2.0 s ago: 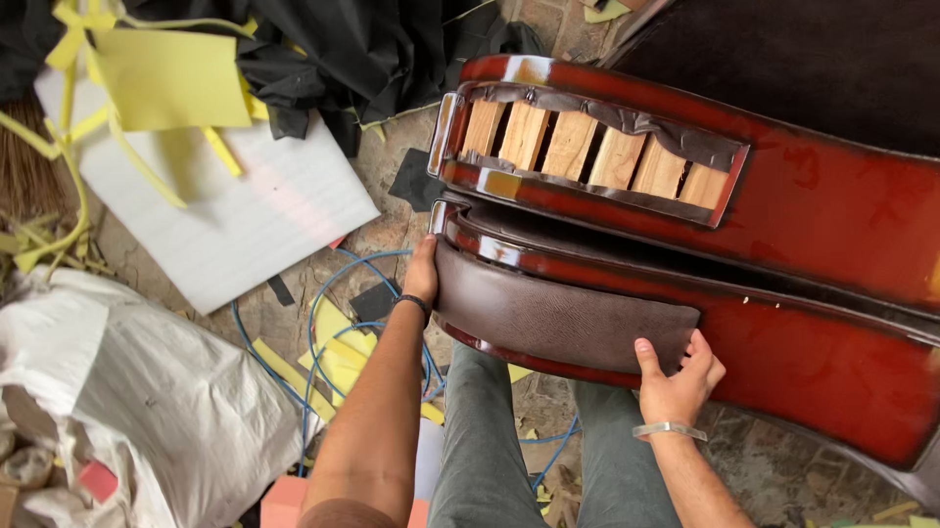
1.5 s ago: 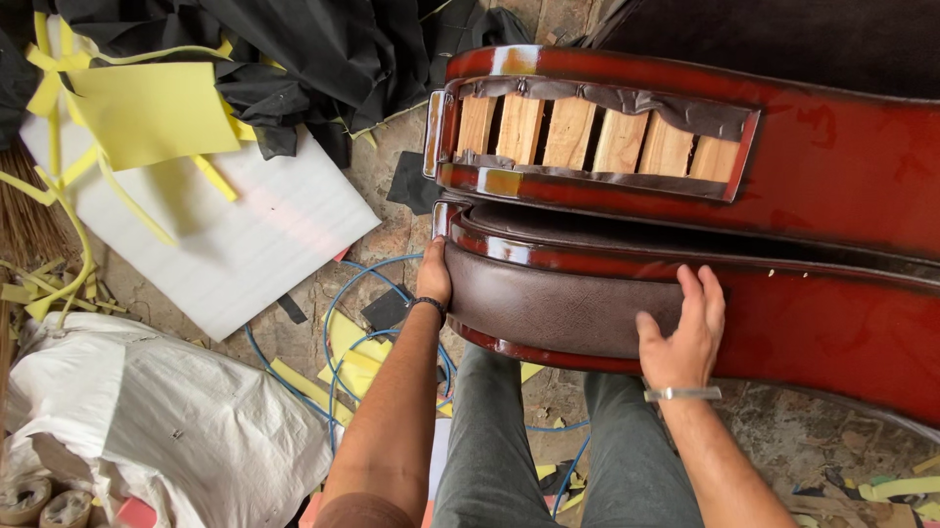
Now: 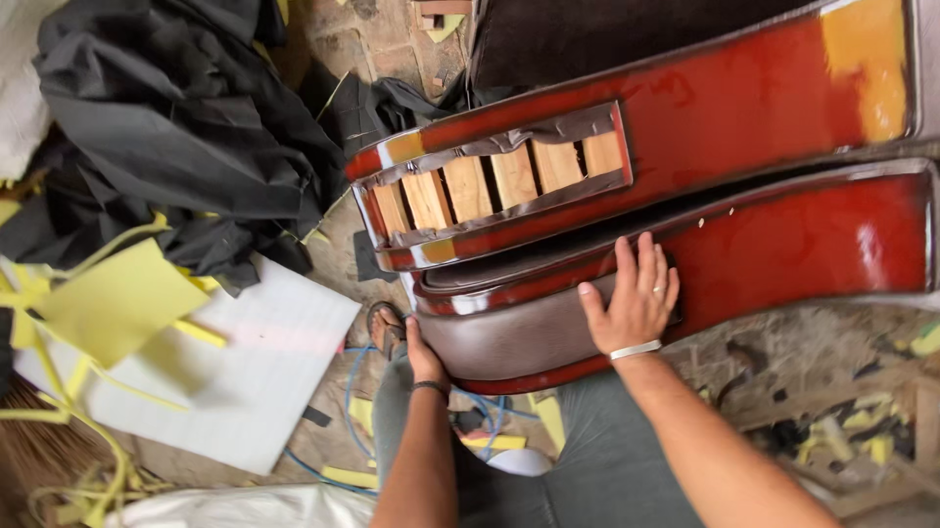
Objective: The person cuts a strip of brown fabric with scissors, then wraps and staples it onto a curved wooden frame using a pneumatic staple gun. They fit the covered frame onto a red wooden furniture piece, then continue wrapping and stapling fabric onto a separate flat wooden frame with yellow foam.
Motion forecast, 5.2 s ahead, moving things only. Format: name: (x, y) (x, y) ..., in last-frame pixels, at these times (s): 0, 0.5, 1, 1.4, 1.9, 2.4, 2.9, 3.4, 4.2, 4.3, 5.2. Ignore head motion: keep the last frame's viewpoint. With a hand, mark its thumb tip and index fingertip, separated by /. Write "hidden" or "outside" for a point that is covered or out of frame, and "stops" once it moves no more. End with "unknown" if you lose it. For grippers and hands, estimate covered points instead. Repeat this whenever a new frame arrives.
curved panel covered in dark brown leather: (532, 334) (548, 331) (554, 341) (554, 334) (563, 324) (573, 319) (572, 314) (577, 321) (545, 328) (546, 328) (580, 322)
left hand: (408, 317)/(428, 307) (408, 309)/(431, 302) (409, 311)/(429, 300) (413, 310)/(421, 312) (600, 274)/(555, 255) (601, 272)/(567, 256) (600, 269)/(564, 252) (601, 275)/(564, 254) (422, 318)/(416, 318) (421, 319)/(412, 319) (537, 285)/(520, 263)
right hand: (583, 283)/(625, 236) (645, 295)/(724, 233) (643, 297)/(721, 230) (646, 297)/(725, 233) (644, 297)/(727, 227) (663, 294)/(733, 229) (663, 289)/(737, 222) (646, 293)/(677, 237) (510, 301)/(517, 274) (511, 300)/(518, 272) (561, 385)/(564, 382)

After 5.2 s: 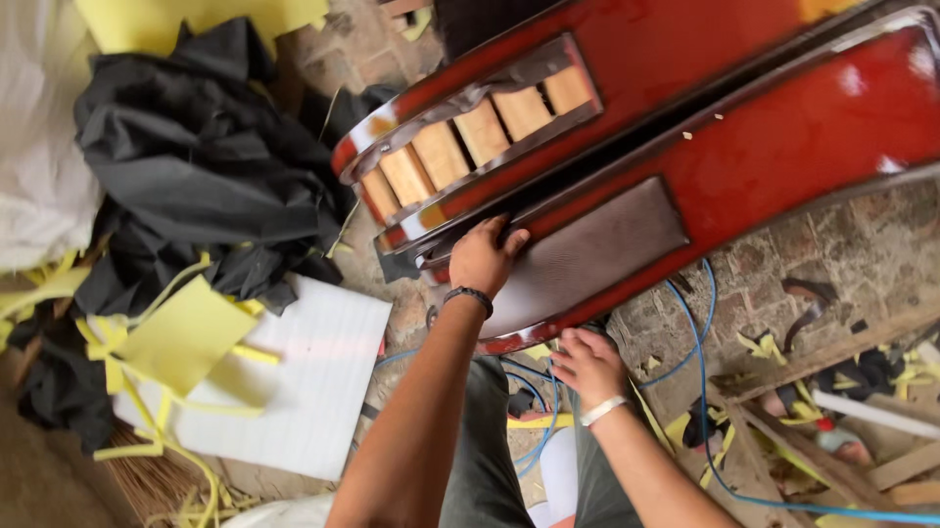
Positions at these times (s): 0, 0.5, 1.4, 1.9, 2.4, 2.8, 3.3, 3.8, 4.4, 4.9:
curved panel covered in dark brown leather: (573, 261) (586, 252) (611, 265) (611, 265) hidden hidden hidden hidden hidden hidden
left hand: (520, 232)/(502, 216) (526, 227)/(518, 212) (564, 241)/(539, 204) (736, 298)/(710, 266) outside outside outside outside outside outside
right hand: (571, 331)/(577, 329) (546, 326)/(554, 331) (610, 320)/(616, 316) outside outside outside outside outside outside outside

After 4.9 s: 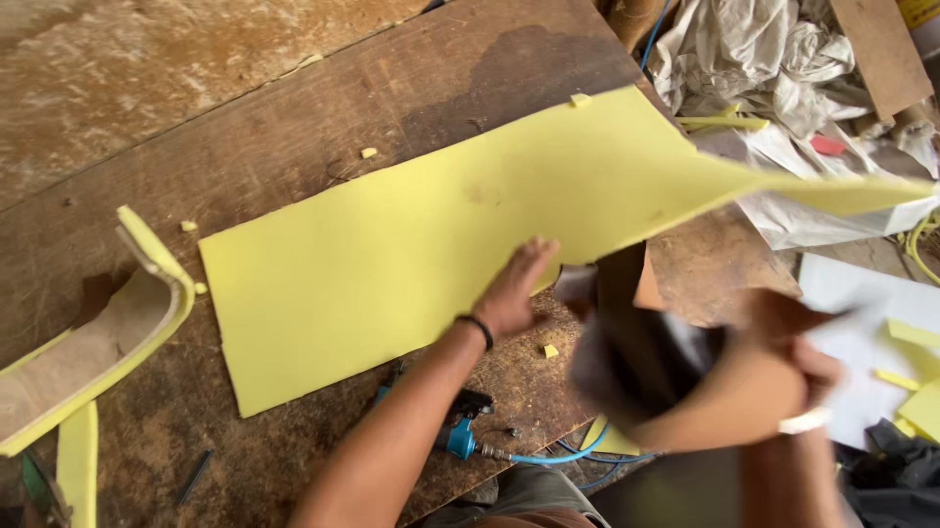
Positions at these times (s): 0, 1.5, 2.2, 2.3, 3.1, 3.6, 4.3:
blue pneumatic staple gun: (448, 422) (450, 393) (574, 335) stops
large yellow foam sheet: (463, 235) (440, 235) stops
brown leather fabric piece: (690, 367) (293, 429) (292, 427) (282, 432) (338, 453) stops
curved wooden frame with yellow foam: (100, 349) (100, 349) (100, 349) (100, 349) (100, 349) (90, 351) (295, 454)
left hand: (550, 313)/(550, 251) (175, 466)/(188, 454) (301, 512)/(257, 475) (279, 520)/(263, 480) (117, 511)/(108, 487) (0, 434)/outside outside/(176, 525)
right hand: (760, 337)/(736, 324) (394, 447)/(398, 410) (380, 320)/(403, 310) (352, 316)/(365, 304) (261, 349)/(299, 300) (166, 265)/(184, 259) (388, 420)/(396, 393)

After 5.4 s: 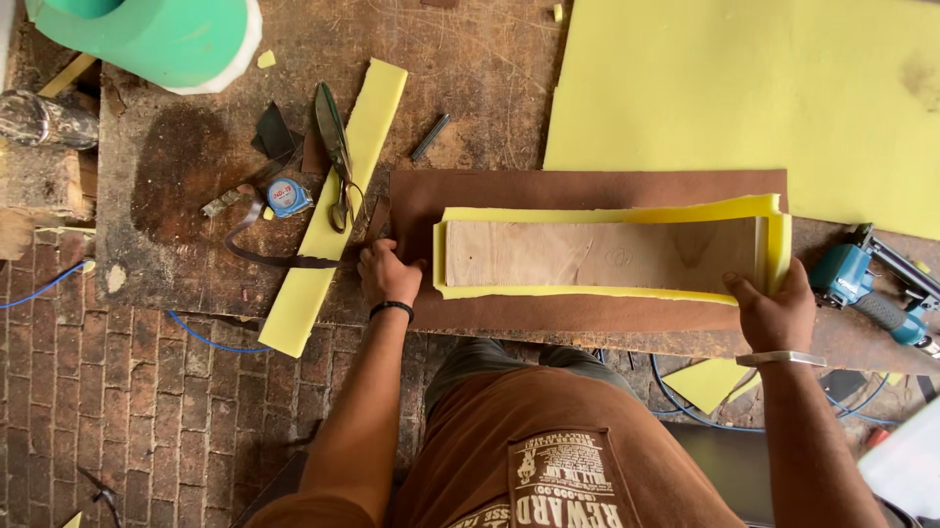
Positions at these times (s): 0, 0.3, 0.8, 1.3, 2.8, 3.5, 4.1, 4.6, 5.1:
brown leather fabric piece: (585, 252) (585, 253) (528, 243) (538, 245) (528, 220) (658, 181) (642, 185) (573, 168) (504, 142)
curved wooden frame with yellow foam: (614, 252) (609, 252) (552, 240) (567, 240) (560, 206) (701, 145) (687, 160) (623, 132) (547, 115)
left hand: (420, 265)/(390, 248) (422, 252)/(403, 232) (372, 225)/(385, 214) (425, 232)/(413, 221) (418, 232)/(409, 224) outside (707, 66)/outside outside (555, 55)/outside
right hand: (729, 276)/(755, 261) (726, 271)/(749, 257) (681, 256)/(691, 244) (678, 256)/(682, 246) (714, 162)/(712, 146) (725, 52)/outside outside outside (676, 61)/outside

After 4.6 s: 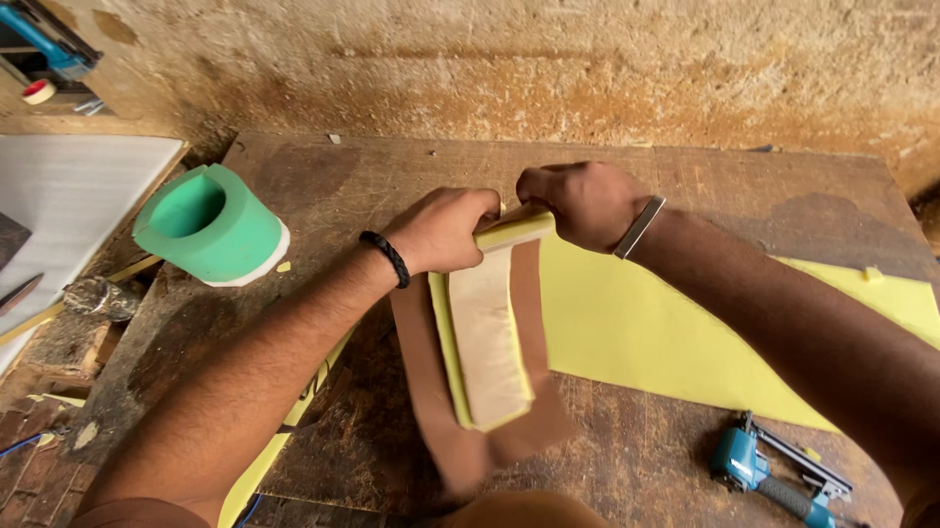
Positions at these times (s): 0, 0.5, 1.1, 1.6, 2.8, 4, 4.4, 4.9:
brown leather fabric piece: (482, 349) (417, 334) (451, 342) (449, 323) (517, 353) (493, 324) (461, 337) (524, 422)
curved wooden frame with yellow foam: (485, 320) (429, 307) (452, 319) (451, 351) (531, 356) (501, 323) (460, 341) (515, 413)
left hand: (468, 252)/(482, 228) (429, 275)/(427, 230) (441, 273)/(439, 258) (479, 242)/(488, 234) (573, 348)/(565, 273) (544, 298)/(554, 230) (444, 276)/(441, 232) (398, 392)/(391, 374)
right hand: (537, 219)/(531, 202) (481, 281)/(489, 243) (475, 273)/(479, 251) (514, 298)/(505, 297) (609, 320)/(565, 302) (552, 288)/(516, 264) (505, 302)/(493, 315) (732, 499)/(766, 451)

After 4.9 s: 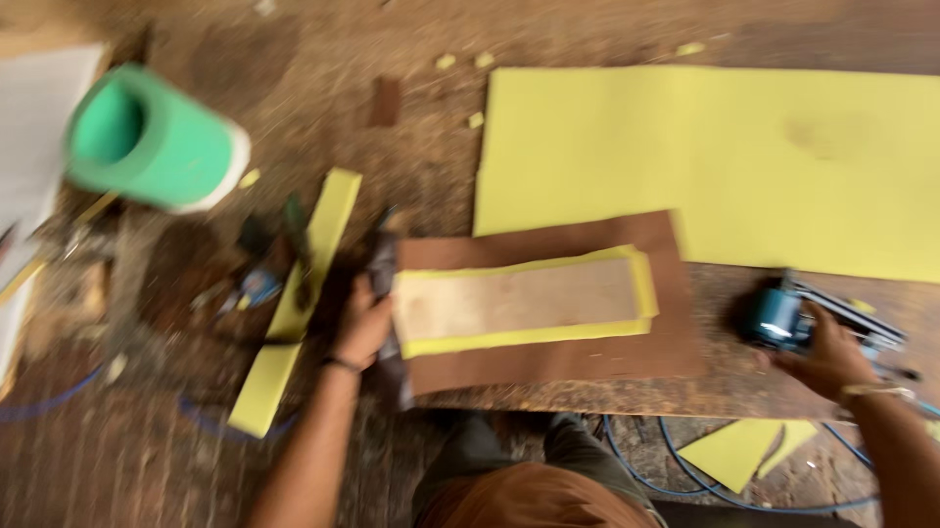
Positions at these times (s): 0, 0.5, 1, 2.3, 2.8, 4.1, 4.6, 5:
blue pneumatic staple gun: (820, 324) (684, 397) (454, 310) (460, 342) (452, 351) (819, 310) stops
brown leather fabric piece: (532, 308) (559, 305) (549, 301) (545, 299) (547, 300) (560, 308) (540, 310) (515, 187)
curved wooden frame with yellow foam: (521, 301) (558, 300) (559, 297) (553, 297) (558, 302) (553, 305) (541, 302) (529, 221)
left hand: (391, 296)/(381, 278) (421, 296)/(402, 271) (420, 297)/(407, 272) (424, 343)/(376, 292) (418, 349)/(375, 293) (429, 335)/(396, 306) (421, 340)/(399, 320) (476, 347)/(471, 310)
right hand: (763, 356)/(808, 303) (649, 404)/(663, 390) (444, 323)/(444, 315) (452, 355)/(455, 352) (445, 368)/(447, 361) (718, 309)/(749, 287) (682, 267)/(676, 262) (566, 179)/(528, 101)

